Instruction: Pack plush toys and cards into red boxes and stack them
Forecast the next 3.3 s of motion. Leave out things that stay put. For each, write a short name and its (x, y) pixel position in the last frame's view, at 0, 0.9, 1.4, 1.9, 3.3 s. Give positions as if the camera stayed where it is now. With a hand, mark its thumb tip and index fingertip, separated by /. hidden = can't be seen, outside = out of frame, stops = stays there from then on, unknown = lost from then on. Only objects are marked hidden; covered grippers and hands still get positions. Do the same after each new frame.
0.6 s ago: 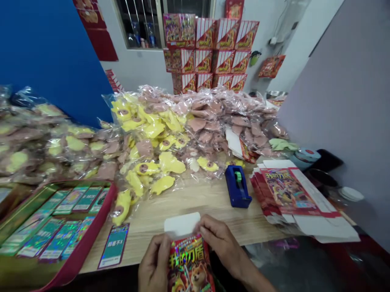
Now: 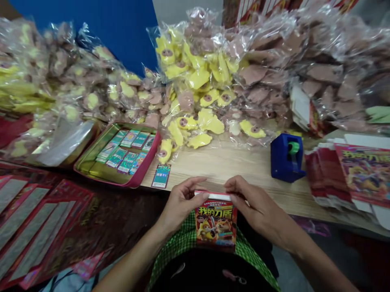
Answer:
red printed toy box: (215, 221) (217, 221) (237, 157) (241, 158) (216, 163)
left hand: (211, 194)/(208, 179) (212, 203)/(216, 200) (229, 158)/(238, 155) (230, 162)/(237, 158) (199, 157)/(199, 148)
right hand: (230, 193)/(226, 194) (238, 202)/(231, 206) (293, 163)/(295, 167) (283, 176)/(286, 187) (241, 152)/(242, 138)

